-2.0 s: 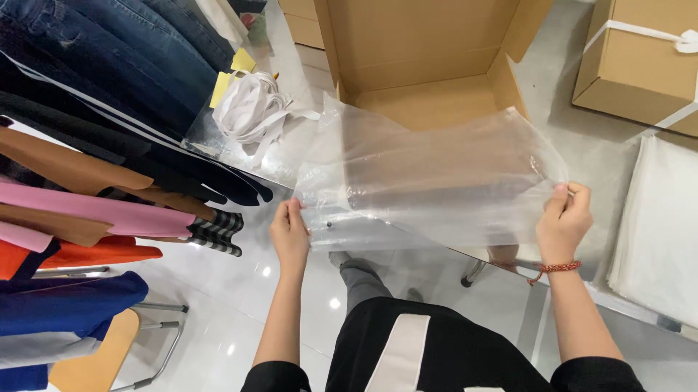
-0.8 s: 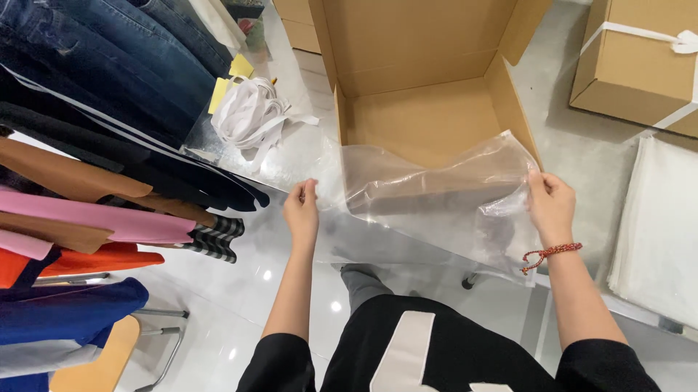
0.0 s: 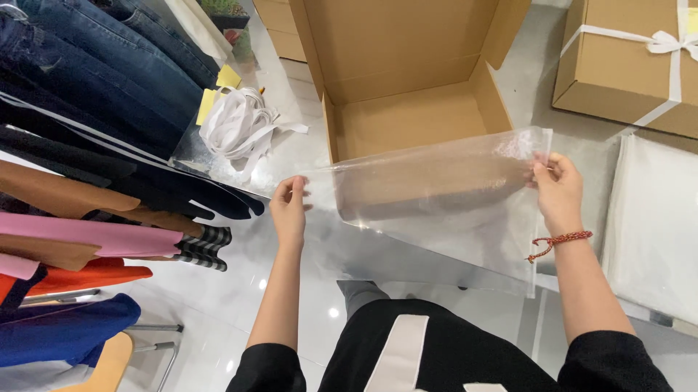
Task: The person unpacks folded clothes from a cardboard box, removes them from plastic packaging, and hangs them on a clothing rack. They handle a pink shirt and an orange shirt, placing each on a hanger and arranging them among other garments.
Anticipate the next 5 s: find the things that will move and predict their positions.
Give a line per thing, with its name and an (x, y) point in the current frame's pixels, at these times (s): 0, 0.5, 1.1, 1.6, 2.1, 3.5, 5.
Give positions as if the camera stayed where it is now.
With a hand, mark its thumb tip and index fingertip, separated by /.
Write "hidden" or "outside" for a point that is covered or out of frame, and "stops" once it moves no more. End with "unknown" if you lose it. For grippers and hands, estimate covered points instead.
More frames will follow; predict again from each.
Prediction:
clear plastic bag: (428, 212) (432, 209) (420, 183) (436, 187) (446, 210) (461, 206) (422, 181)
left hand: (299, 179)/(306, 182) (297, 160)/(306, 159) (283, 139)/(294, 144) (326, 213)/(332, 216) (330, 223)/(335, 227) (437, 123)/(431, 129) (312, 154)/(293, 116)
right hand: (536, 164)/(534, 155) (564, 135)/(552, 149) (557, 104)/(549, 117) (555, 109)/(552, 119) (563, 210)/(558, 223) (489, 269)/(484, 264) (525, 145)/(554, 96)

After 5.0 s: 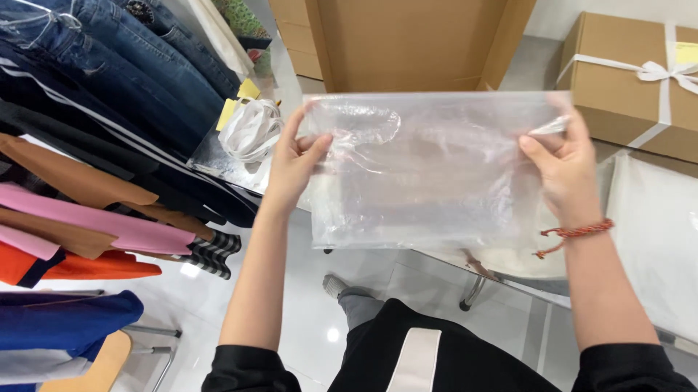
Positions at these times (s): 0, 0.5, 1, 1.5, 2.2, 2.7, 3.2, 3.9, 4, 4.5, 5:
clear plastic bag: (428, 169) (405, 189) (393, 191) (478, 196) outside (689, 249) (672, 231) (672, 244) (677, 242) (686, 241) (685, 243)
left hand: (330, 137)/(315, 105) (328, 192)/(327, 197) (315, 206)/(319, 209) (396, 179)/(400, 181) (671, 172)/(654, 178) (628, 195)/(618, 198) (618, 190)/(615, 192) outside outside outside (693, 201)/outside
right hand: (522, 140)/(548, 97) (463, 158)/(481, 137) (467, 178)/(475, 165) (565, 222)/(568, 221) (690, 331)/outside (654, 303)/(680, 332) outside (681, 245)/outside (691, 238)/outside (683, 222)/outside (683, 222)/outside

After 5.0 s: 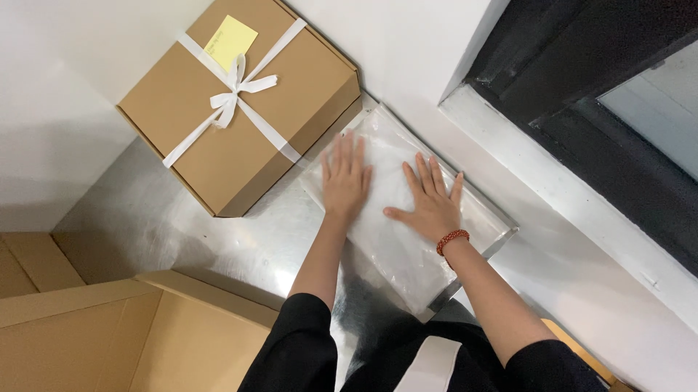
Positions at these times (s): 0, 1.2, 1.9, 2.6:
left hand: (370, 165)/(363, 138) (398, 175)/(404, 150) (345, 183)/(336, 161) (413, 276)/(392, 245)
right hand: (382, 208)/(404, 165) (431, 243)/(451, 215) (438, 242)/(471, 207) (427, 254)/(445, 221)

